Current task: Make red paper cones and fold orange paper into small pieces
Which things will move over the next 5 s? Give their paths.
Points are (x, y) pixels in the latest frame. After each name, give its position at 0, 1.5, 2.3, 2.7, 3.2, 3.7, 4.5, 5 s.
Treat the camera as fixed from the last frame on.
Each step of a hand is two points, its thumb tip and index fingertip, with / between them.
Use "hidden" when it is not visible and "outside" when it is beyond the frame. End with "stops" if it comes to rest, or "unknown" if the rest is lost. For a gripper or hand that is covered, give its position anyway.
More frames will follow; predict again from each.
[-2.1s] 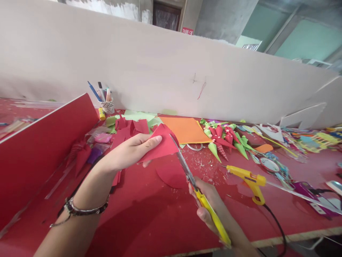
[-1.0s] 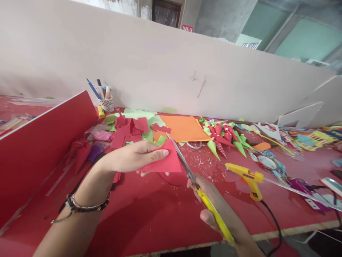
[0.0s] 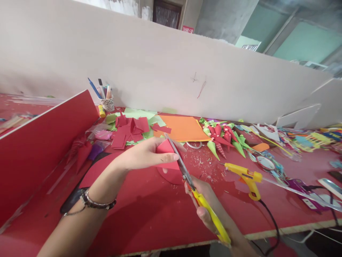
scissors with yellow and red handles: (191, 186) (203, 193) (201, 177) stops
small red paper cone piece: (168, 153) (135, 110) (164, 172) (166, 181) (167, 184) (169, 190) (174, 204) (176, 210)
left hand: (179, 157)/(182, 153) (143, 119)/(138, 119) (178, 186)/(170, 185) (179, 192)/(173, 198) (185, 195)/(175, 205) (173, 190)/(175, 217) (165, 189)/(176, 225) (190, 219)/(182, 209)
right hand: (202, 210)/(191, 196) (200, 204)/(204, 205) (189, 186)/(190, 164) (175, 191)/(172, 168) (181, 194)/(175, 172) (185, 196)/(180, 183) (190, 207)/(189, 199) (191, 205)/(188, 206)

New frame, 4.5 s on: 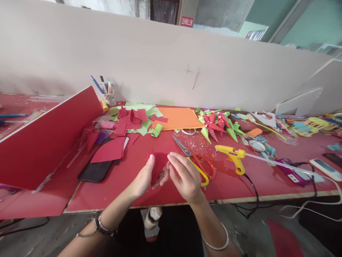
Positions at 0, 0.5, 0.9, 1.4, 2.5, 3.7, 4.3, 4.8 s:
small red paper cone piece: (160, 164) (162, 170) (160, 172) (162, 177) (169, 166) (168, 149) (170, 154) (171, 156)
left hand: (153, 154)/(162, 181) (172, 175)/(169, 172) (167, 175)/(167, 174) (173, 182)/(169, 180) (170, 171)/(168, 160) (167, 151)/(168, 143) (167, 150)/(169, 145) (169, 153)/(168, 148)
right hand: (173, 168)/(168, 157) (174, 166)/(171, 166) (173, 171)/(169, 173) (173, 171)/(169, 172) (175, 166)/(169, 164) (164, 162)/(164, 140) (163, 161)/(162, 149) (166, 161)/(161, 148)

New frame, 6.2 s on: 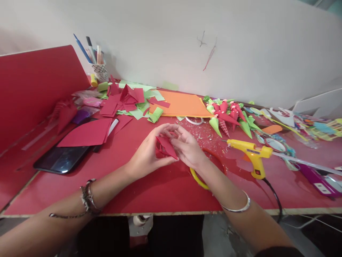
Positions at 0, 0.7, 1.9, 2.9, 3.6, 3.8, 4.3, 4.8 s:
small red paper cone piece: (167, 146) (157, 144) (160, 142) (163, 143) (166, 143) (168, 143) (164, 153) (168, 154)
left hand: (176, 159)/(172, 127) (169, 147)/(166, 134) (159, 144)/(161, 141) (169, 153)/(165, 138) (160, 143)/(155, 151) (168, 152)/(164, 148) (165, 155)/(161, 146) (162, 152)/(163, 151)
right hand: (169, 138)/(170, 130) (167, 141)/(167, 132) (162, 151)/(162, 147) (168, 144)/(172, 151) (166, 145)/(166, 146) (169, 147)/(162, 143) (162, 152)/(162, 155) (166, 150)/(167, 151)

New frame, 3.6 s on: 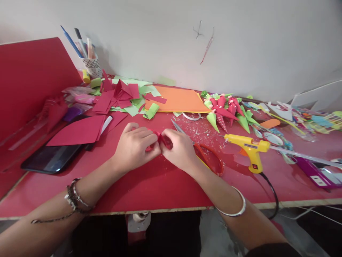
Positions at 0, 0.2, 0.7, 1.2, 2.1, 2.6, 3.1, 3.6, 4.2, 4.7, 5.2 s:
small red paper cone piece: (161, 140) (164, 139) (159, 150) (164, 151) (164, 139) (165, 141) (167, 133) (165, 133) (164, 135) (163, 135) (161, 133)
left hand: (154, 140)/(150, 148) (163, 149)/(159, 145) (160, 152)/(156, 143) (158, 149)/(159, 148) (153, 143)/(150, 141) (153, 147)/(152, 140) (157, 138)/(152, 142) (145, 119)/(151, 138) (144, 119)/(160, 127) (139, 116)/(158, 123) (133, 112)/(154, 120)
right hand: (161, 142)/(162, 143) (164, 143)/(157, 140) (157, 149)/(158, 152) (161, 147)/(162, 148) (156, 146)/(155, 134) (157, 148)/(155, 125) (160, 138)/(162, 116) (161, 136)/(159, 116) (160, 137)/(158, 115) (161, 137)/(161, 112) (161, 136)/(162, 112)

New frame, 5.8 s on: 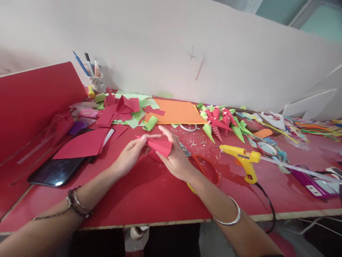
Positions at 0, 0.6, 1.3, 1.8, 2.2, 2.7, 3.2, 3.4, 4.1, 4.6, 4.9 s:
small red paper cone piece: (159, 146) (156, 150) (128, 132) (127, 132) (122, 134) stops
fan-shaped red paper sheet: hidden hidden (158, 148) (158, 148) (158, 148) (158, 148) (158, 148) (148, 158) (147, 159) (142, 158) (138, 172)
left hand: (146, 136)/(159, 136) (152, 140)/(160, 140) (119, 123)/(121, 123) (119, 123)/(127, 118) (109, 115)/(115, 105) (113, 130)/(117, 127) (122, 164)/(130, 144) (132, 182)/(144, 158) (131, 158)/(130, 164) (128, 162)/(134, 151) (125, 182)/(135, 175)
right hand: (158, 151)/(157, 130) (151, 161)/(149, 143) unknown

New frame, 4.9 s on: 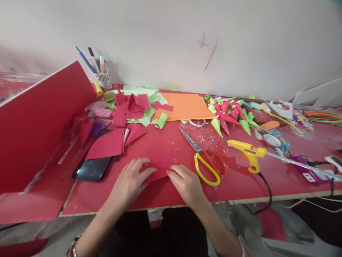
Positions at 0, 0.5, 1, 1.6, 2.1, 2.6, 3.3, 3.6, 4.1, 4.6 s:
left hand: (149, 176)/(156, 170) (154, 179)/(159, 175) (156, 175)/(157, 175) (153, 169)/(148, 172) (153, 174)/(153, 174) (153, 171)/(145, 179) (154, 173)/(151, 176) (156, 173)/(150, 175) (156, 170)/(146, 177) (153, 170)/(146, 176)
right hand: (171, 175)/(165, 174) (175, 178)/(171, 175) (174, 176)/(171, 177) (173, 172)/(174, 176) stops

